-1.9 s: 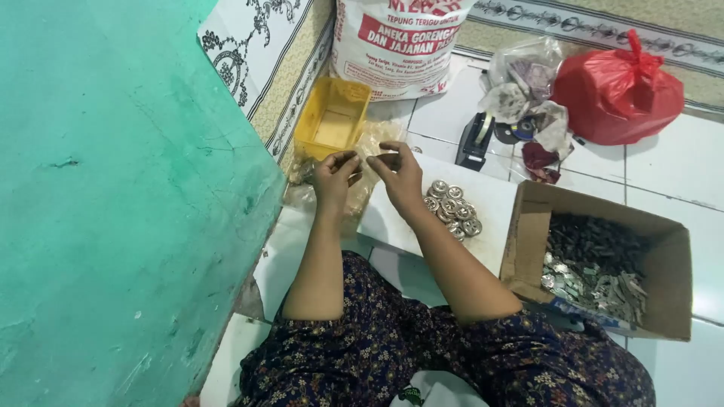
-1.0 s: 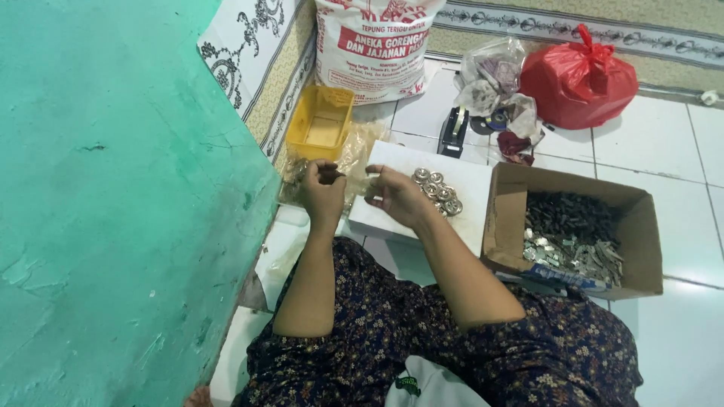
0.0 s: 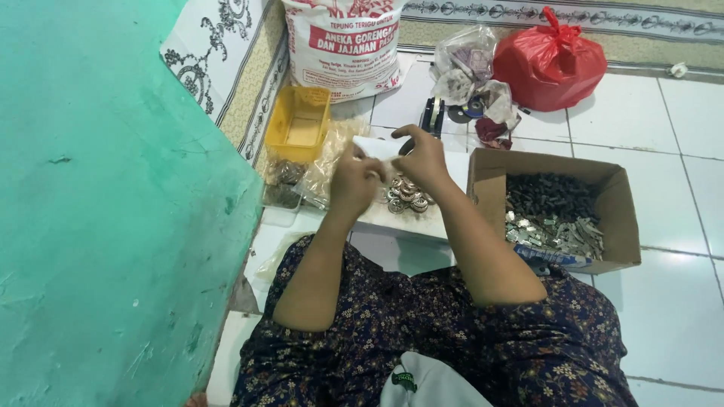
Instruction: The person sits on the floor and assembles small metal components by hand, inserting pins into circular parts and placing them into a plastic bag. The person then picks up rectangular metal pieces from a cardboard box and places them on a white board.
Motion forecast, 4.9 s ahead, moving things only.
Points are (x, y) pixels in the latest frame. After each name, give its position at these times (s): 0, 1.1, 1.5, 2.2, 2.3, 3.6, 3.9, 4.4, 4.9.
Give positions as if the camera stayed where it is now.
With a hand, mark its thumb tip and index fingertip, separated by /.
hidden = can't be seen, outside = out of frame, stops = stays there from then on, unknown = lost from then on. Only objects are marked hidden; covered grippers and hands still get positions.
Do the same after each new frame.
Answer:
small clear plastic bag: (382, 165) (387, 167) (388, 165) (393, 155) (391, 146) (384, 155) (381, 151) (383, 142) (379, 139)
bunch of round metal discs: hidden (411, 178) (424, 162) (399, 134) (409, 135) hidden hidden hidden hidden
bunch of round metal discs: hidden hidden hidden hidden hidden (424, 191) (434, 181) (403, 135) (386, 141)
left hand: (371, 179)/(383, 182) (378, 183)/(379, 170) (381, 182)/(381, 165) (404, 162)/(396, 147) (401, 156)/(389, 138) (384, 177)/(384, 156) (381, 172)/(370, 161) (386, 156)/(374, 149) (381, 156)/(373, 147)
right hand: (395, 165)/(392, 137) (417, 178)/(411, 176) (422, 159)/(430, 145) (400, 133)/(408, 119) (403, 139)/(411, 125) (425, 201)/(425, 188) (435, 185)/(435, 176) (409, 137)/(410, 119) (393, 143)/(392, 131)

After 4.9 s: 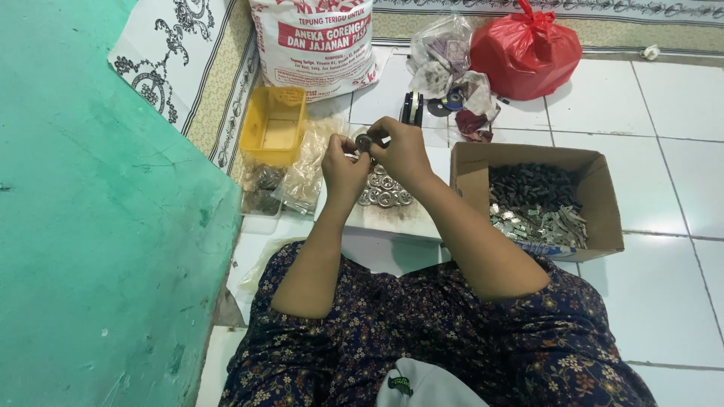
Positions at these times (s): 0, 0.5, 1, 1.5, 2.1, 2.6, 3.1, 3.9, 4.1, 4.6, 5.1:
small clear plastic bag: (358, 141) (358, 135) (363, 168) (356, 152) (377, 163) (370, 156) (362, 150) (355, 156) (343, 150) (349, 150) (349, 157)
bunch of round metal discs: hidden hidden hidden hidden (402, 186) (392, 183) (386, 140) hidden hidden hidden hidden
left hand: (361, 158)/(352, 150) (356, 144)/(349, 137) (356, 150)/(355, 141) (345, 155)/(352, 146) (371, 169)/(375, 157) (361, 163)/(367, 149) (362, 161)/(355, 135) (348, 143)/(341, 132) (339, 143)/(333, 129) (350, 164)/(352, 158) (349, 155)/(330, 152)
right hand: (372, 144)/(371, 133) (366, 140)/(361, 124) (376, 145)/(368, 131) (397, 165)/(393, 155) (403, 201)/(403, 177) (407, 185)/(407, 178) (381, 137)/(390, 127) (369, 137)/(363, 118) (395, 148)/(389, 137) (392, 190)/(394, 168) (397, 187)/(402, 180)

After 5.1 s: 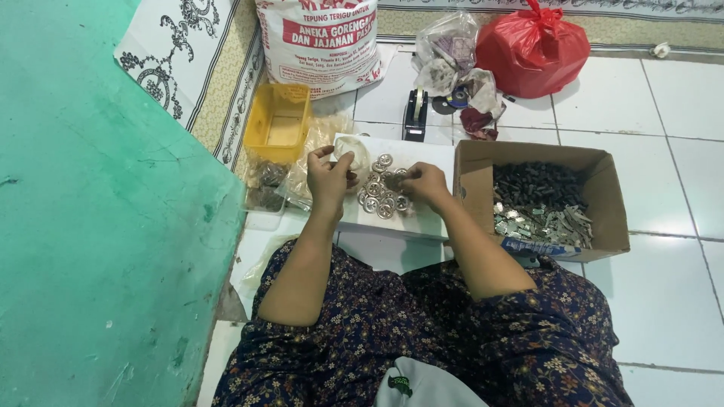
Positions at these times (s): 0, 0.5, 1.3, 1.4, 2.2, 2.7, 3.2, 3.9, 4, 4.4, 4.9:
small clear plastic bag: (352, 156) (356, 164) (350, 150) (350, 153) (373, 158) (348, 170) (352, 166) (346, 171) (346, 171) (353, 162) (345, 156)
bunch of round metal discs: (395, 180) (367, 145) hidden hidden hidden hidden hidden hidden hidden hidden hidden
bunch of round metal discs: hidden hidden hidden hidden (400, 195) (396, 194) (412, 182) (357, 152) (357, 155) hidden hidden
left hand: (351, 154)/(332, 150) (354, 154)/(347, 147) (331, 130)/(332, 124) (335, 136)/(337, 129) (368, 150)/(364, 149) (339, 152)/(334, 156) (343, 144)/(342, 147) (341, 145)/(339, 144) (341, 145)/(339, 146) (346, 140)/(345, 140) (330, 134)/(329, 133)
right hand: (400, 186)/(405, 179) (375, 150)/(381, 139) (372, 126)/(369, 107) (389, 134)/(384, 119) (398, 191)/(402, 187) (395, 205)/(403, 188) (403, 181)/(412, 177) (356, 162)/(356, 147) (357, 167)/(353, 153) (359, 160)/(350, 148) (373, 181)/(382, 164)

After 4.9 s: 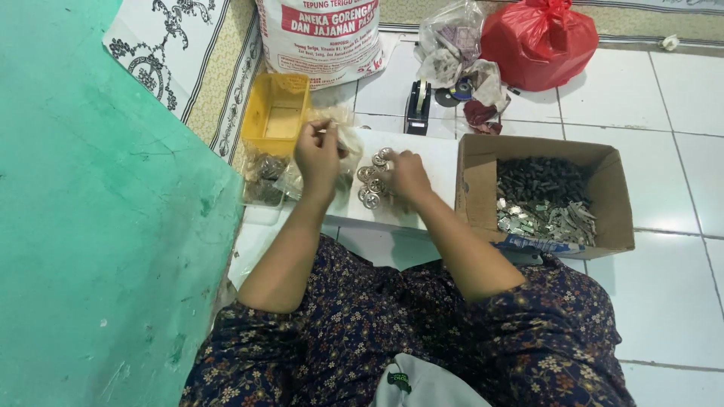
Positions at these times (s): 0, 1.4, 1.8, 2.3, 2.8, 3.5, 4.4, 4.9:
small clear plastic bag: (347, 149) (356, 163) (354, 170) (363, 159) (340, 158) (346, 162) (359, 164) (357, 166)
bunch of round metal discs: (386, 175) (370, 126) (356, 144) hidden hidden hidden hidden hidden
bunch of round metal discs: hidden hidden hidden hidden (371, 175) (380, 181) (372, 132) (361, 145)
left hand: (332, 126)/(331, 126) (355, 134)/(356, 137) (339, 134)/(341, 135) (360, 141)/(358, 135) (315, 130)/(318, 127) (350, 143)/(334, 135) (366, 160)/(354, 137) (351, 155)/(350, 140)
right hand: (375, 175)/(384, 158) (376, 125)/(387, 106) (358, 157)/(358, 140) (368, 153)/(368, 133) (371, 187)/(369, 160) (377, 192)/(378, 185) (375, 134)/(377, 118) (360, 163)/(356, 151)

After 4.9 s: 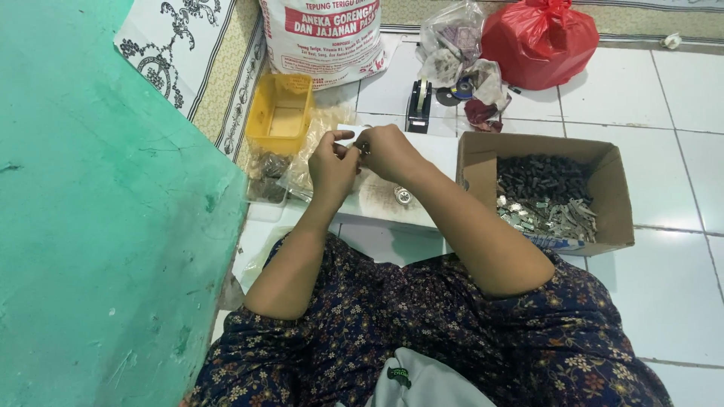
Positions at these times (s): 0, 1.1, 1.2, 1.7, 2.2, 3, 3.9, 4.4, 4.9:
small clear plastic bag: (358, 164) (370, 160) (375, 164) (378, 171) (378, 178) (364, 167) (389, 179) stops
round metal disc: (403, 196) hidden hidden (398, 181) (405, 186) hidden hidden hidden hidden
left hand: (352, 153)/(351, 138) (355, 160)/(355, 142) (360, 163)/(360, 146) (361, 167)/(361, 151) (363, 175)/(363, 161) (361, 165)/(358, 152) (398, 223)/(388, 192) (402, 197)/(375, 167) (400, 159)/(396, 156)
right hand: (361, 161)/(358, 149) (401, 199)/(383, 182) (404, 194)/(393, 185) (403, 202)/(396, 180) (404, 203)/(398, 187) (371, 163)/(368, 150) (413, 157)/(383, 138) (418, 145)/(408, 134) (419, 135)/(422, 128)

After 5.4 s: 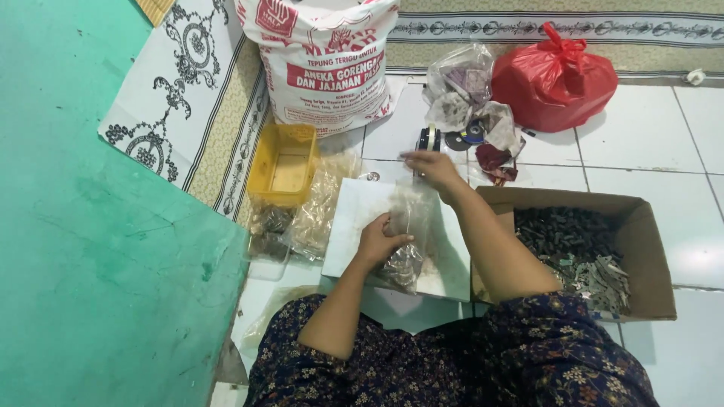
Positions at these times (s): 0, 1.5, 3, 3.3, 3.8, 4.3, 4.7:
small clear plastic bag: (405, 240) (405, 250) (405, 249) (404, 254) stops
left hand: (412, 238)/(398, 214) (394, 218)/(401, 213) (400, 227)/(394, 203) (398, 226)/(400, 217) (388, 231)/(399, 227) (398, 235)/(399, 229) (398, 237)/(393, 230)
right hand: (404, 163)/(404, 153) (437, 219)/(427, 213) (425, 231)/(425, 221) (423, 232)/(424, 220) (432, 238)/(420, 231) (420, 237)/(418, 235) (415, 239)/(418, 234)

